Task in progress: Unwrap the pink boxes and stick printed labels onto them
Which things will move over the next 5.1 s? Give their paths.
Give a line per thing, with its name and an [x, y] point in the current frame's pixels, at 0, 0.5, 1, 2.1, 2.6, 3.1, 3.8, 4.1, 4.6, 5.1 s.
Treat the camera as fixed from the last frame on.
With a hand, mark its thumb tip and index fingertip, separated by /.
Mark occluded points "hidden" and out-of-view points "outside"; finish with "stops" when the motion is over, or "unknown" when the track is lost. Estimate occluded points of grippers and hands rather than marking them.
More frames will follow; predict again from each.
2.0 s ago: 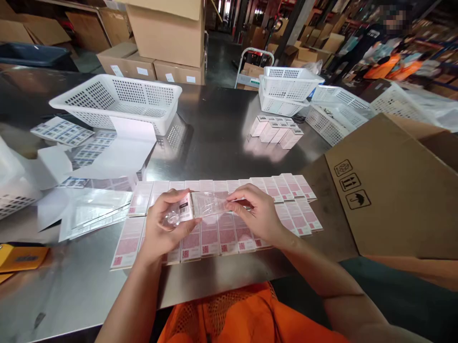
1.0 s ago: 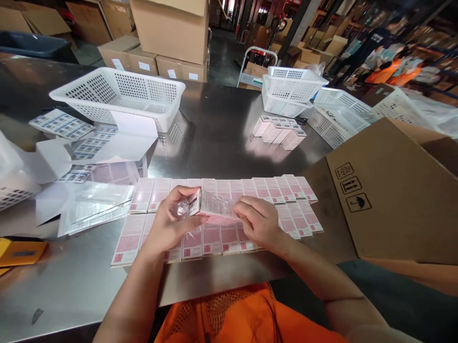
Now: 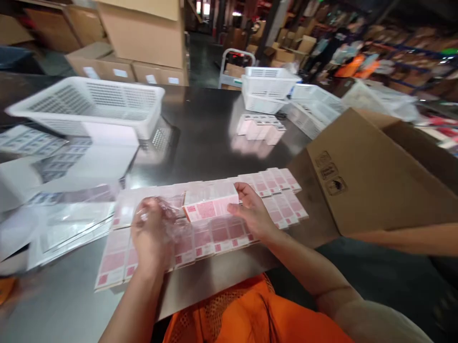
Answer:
pink box: [211, 202] [272, 201] [306, 200] stops
pink box: hidden hidden hidden [206, 212] [195, 200] [199, 209] [209, 215] [210, 210] [342, 178] [318, 200]
crumpled clear plastic wrap: [166, 219] [172, 228] [178, 236] [193, 234] [165, 230] [171, 236] [160, 238] [154, 227] [166, 224] [175, 222]

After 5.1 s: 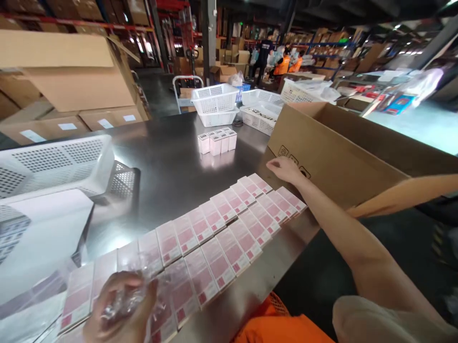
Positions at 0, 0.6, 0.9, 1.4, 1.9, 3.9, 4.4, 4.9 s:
pink box: hidden [207, 142] [188, 195] [192, 242] [180, 252] hidden hidden hidden
crumpled clear plastic wrap: [135, 295] [129, 317] [156, 322] [128, 303] [117, 339] hidden hidden hidden
left hand: [152, 276]/[137, 282] [128, 289]/[138, 292] [148, 278]/[170, 251] [160, 287]/[153, 259] [121, 281]/[127, 254] unknown
right hand: [264, 165]/[266, 166] [206, 147]/[207, 141] [179, 223]/[177, 223] [181, 260]/[173, 253] [193, 306]/[208, 292] [247, 152]/[248, 149] unknown

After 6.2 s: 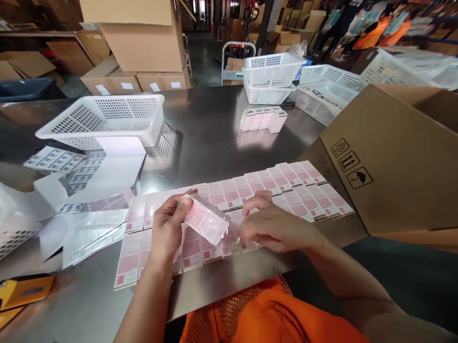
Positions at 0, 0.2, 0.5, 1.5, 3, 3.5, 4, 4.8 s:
pink box: [205, 219] [213, 206] [214, 213] [223, 233] [233, 236] [234, 207] stops
pink box: hidden hidden hidden hidden hidden hidden [244, 116] [186, 211]
crumpled clear plastic wrap: [218, 229] [188, 207] [190, 226] [182, 231] [141, 198] hidden hidden hidden
left hand: [188, 198]/[189, 199] [171, 196]/[174, 206] [178, 212]/[175, 226] [179, 212]/[160, 231] [126, 208]/[122, 221] [177, 209]/[178, 197] [173, 210]/[174, 220] [186, 229]/[180, 204]
right hand: [247, 237]/[245, 242] [225, 230]/[233, 212] [234, 210]/[234, 192] [237, 244]/[231, 219] [242, 250]/[239, 229] [253, 139]/[250, 129] [235, 116]/[238, 110] [207, 203]/[197, 200]

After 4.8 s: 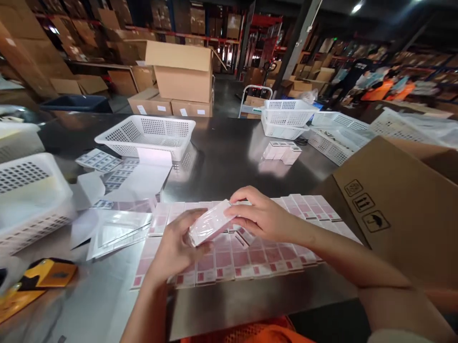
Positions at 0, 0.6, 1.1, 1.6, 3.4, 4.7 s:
pink box: [213, 223] [198, 229] [211, 231] [212, 233] [264, 237] [264, 237]
pink box: hidden hidden hidden hidden [267, 148] [197, 220]
left hand: [209, 239]/[207, 215] [182, 206]/[187, 203] [175, 207]/[178, 222] [173, 211]/[173, 224] [179, 220]/[186, 222] [191, 216]/[186, 203]
right hand: [236, 218]/[227, 214] [248, 243]/[245, 261] [226, 256]/[235, 230] [230, 244]/[237, 233] [260, 151]/[262, 145] [225, 230]/[222, 227]

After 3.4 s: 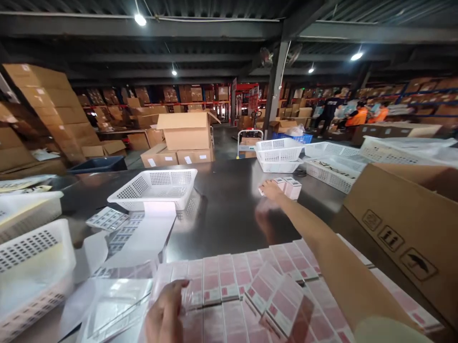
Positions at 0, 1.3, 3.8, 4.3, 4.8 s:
pink box: [265, 189] [203, 285] [308, 328] stops
pink box: hidden hidden [292, 187] [285, 196] [284, 202]
left hand: [179, 289]/[187, 291] [192, 283]/[187, 265] unknown
right hand: [259, 192]/[260, 186] [227, 302]/[223, 297] [290, 188]/[294, 182] [290, 197]/[292, 192] [276, 191]/[276, 187]

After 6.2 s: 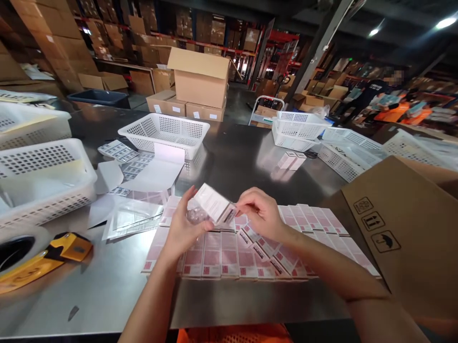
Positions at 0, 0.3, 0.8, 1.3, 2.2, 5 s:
pink box: [215, 205] [225, 214] [224, 213] [221, 209] [221, 211] [300, 243]
crumpled clear plastic wrap: [195, 217] [198, 226] [191, 236] [191, 225] stops
left hand: [211, 220]/[195, 190] [219, 224]/[217, 207] [208, 217]/[207, 201] [211, 218]/[207, 205] [206, 223]/[203, 207] [200, 209]/[202, 214]
right hand: [241, 205]/[239, 209] [238, 237]/[236, 228] [238, 229]/[230, 206] [243, 216]/[242, 216] [247, 216]/[238, 210] [275, 152]/[278, 149]

